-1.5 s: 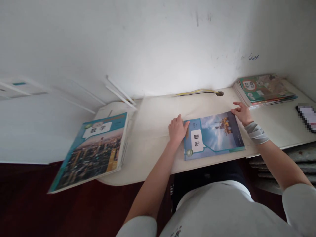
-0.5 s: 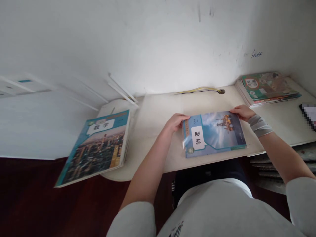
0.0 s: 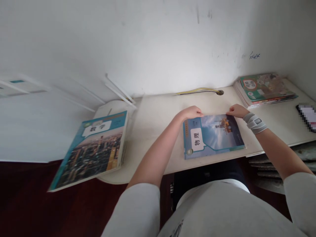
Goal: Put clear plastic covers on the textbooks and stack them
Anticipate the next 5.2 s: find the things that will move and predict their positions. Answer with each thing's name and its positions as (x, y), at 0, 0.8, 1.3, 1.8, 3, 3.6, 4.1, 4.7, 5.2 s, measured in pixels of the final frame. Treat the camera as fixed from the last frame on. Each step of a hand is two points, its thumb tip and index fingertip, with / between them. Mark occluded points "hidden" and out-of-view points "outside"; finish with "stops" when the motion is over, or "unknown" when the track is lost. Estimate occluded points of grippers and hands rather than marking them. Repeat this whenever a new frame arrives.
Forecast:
blue physics textbook: (213, 135) (211, 137) (213, 135) (214, 136) (250, 110) (258, 91) (258, 87) (265, 87) (265, 87)
clear plastic book cover: (157, 126) (157, 126) (157, 126) (157, 126) (157, 126) (157, 126) (157, 126) (174, 126) (206, 103)
left hand: (203, 117)/(200, 118) (205, 119)/(208, 119) (201, 124)/(196, 117) (197, 115)/(194, 120) (226, 123)/(228, 120) (241, 102)/(240, 100) (234, 101)/(232, 96) (176, 127)/(172, 124) (182, 114)/(195, 105)
right hand: (227, 113)/(231, 116) (205, 127)/(207, 117) (221, 123)/(224, 111) (221, 122)/(225, 112) (258, 98)/(254, 100) (270, 80)/(270, 80) (261, 78)/(260, 74) (211, 132)/(207, 129) (229, 134)/(237, 107)

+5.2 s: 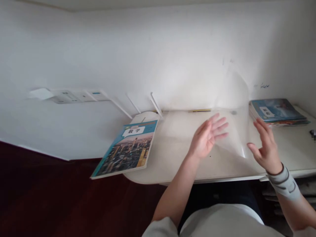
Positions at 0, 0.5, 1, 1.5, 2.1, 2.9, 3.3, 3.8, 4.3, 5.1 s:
math textbook with cityscape cover: (128, 147) (128, 147) (128, 148) (130, 147) (141, 131) (228, 134) (208, 137) (202, 144) (202, 142) (205, 142)
clear plastic book cover: (225, 118) (214, 141) (214, 142) (215, 143) (215, 141) (220, 135) (217, 137) (213, 138) stops
left hand: (211, 124)/(219, 119) (186, 148)/(189, 145) (148, 152)/(139, 148) (143, 149)/(141, 153) (128, 110)/(129, 114) (240, 155)/(236, 128) (197, 133)/(198, 126) (193, 141)/(193, 135) (195, 138)/(194, 132) (194, 143)/(191, 140)
right hand: (245, 144)/(252, 123) (230, 156)/(229, 145) (221, 165)/(218, 152) (217, 169)/(213, 158) (211, 170)/(209, 155) (225, 151)/(234, 133) (233, 145)/(231, 136) (236, 154)/(234, 145) stops

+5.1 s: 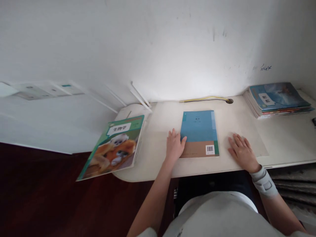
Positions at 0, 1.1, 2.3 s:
math textbook with cityscape cover: (199, 134) (205, 134) (207, 134)
clear plastic book cover: (207, 132) (199, 133) (201, 133)
left hand: (185, 137)/(182, 133) (233, 146)/(238, 141) (238, 150)/(241, 144)
right hand: (230, 148)/(229, 138) (248, 142)/(246, 134) (246, 143)/(243, 138)

